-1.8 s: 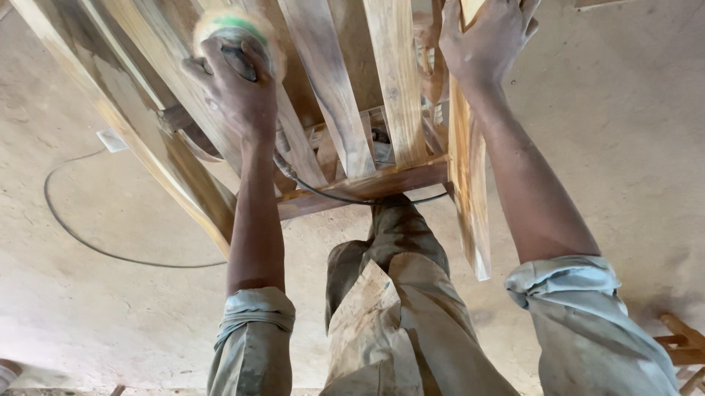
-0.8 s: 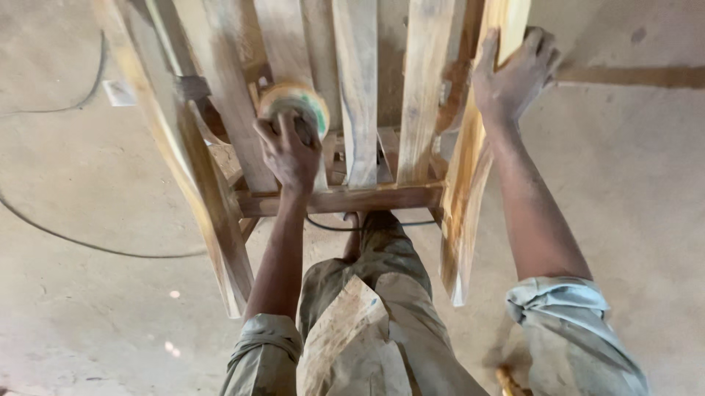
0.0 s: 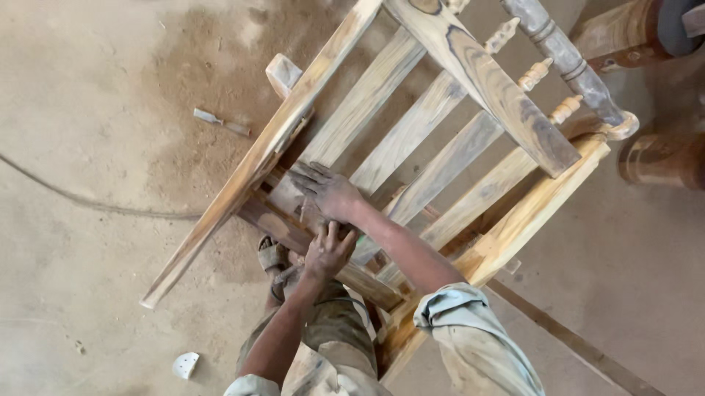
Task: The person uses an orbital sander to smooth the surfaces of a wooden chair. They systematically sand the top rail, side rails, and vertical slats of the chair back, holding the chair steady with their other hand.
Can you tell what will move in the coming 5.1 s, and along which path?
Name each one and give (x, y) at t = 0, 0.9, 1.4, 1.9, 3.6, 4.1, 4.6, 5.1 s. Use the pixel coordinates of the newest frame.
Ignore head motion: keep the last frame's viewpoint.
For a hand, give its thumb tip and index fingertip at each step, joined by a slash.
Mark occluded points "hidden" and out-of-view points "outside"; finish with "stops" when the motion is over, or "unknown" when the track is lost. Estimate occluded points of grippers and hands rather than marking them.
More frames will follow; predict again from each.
orbital sander with round green and orange pad: (329, 229) (329, 210) (448, 132) (469, 148) (409, 188) (378, 230) (383, 249) (387, 253)
left hand: (351, 242)/(355, 231) (338, 219)/(331, 206) (450, 138)/(454, 114) (466, 164)/(479, 138) (404, 207)/(424, 186) (378, 246)/(387, 232) (383, 270)/(400, 254) (335, 295)/(330, 275)
right hand: (304, 214)/(293, 184) (486, 229)/(532, 244) (478, 231)/(510, 244) (478, 233)/(504, 244) unknown

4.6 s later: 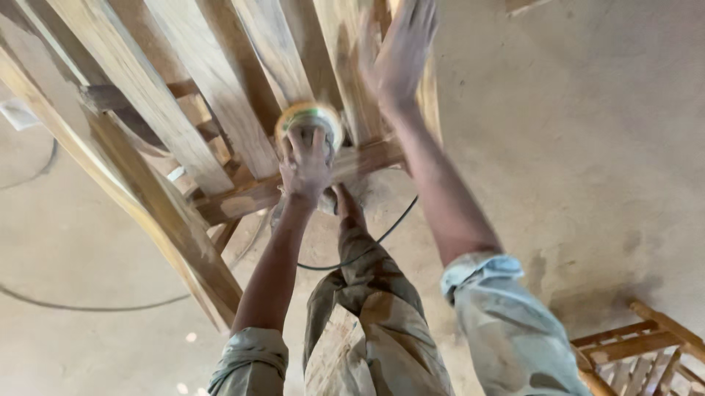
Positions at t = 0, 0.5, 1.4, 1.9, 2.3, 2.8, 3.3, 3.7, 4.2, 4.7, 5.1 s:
orbital sander with round green and orange pad: (308, 131) (321, 128) (376, 110) (361, 118) (365, 67) (357, 33) (351, 11) outside outside outside outside
left hand: (336, 145)/(324, 117) (340, 201)/(323, 190) (156, 183)/(139, 198) (157, 193)/(149, 199) (167, 199)/(161, 210) (171, 192)/(160, 199) (173, 186)/(167, 196) (174, 192)/(168, 199) (169, 187)/(163, 201) (169, 192)/(160, 201) (162, 180)/(160, 192)
right hand: (360, 17)/outside (302, 139)/(327, 112) (366, 128)/(377, 100) (352, 125)/(364, 111) (358, 77)/(373, 57) (348, 43)/(364, 17) (344, 22)/outside outside outside outside outside

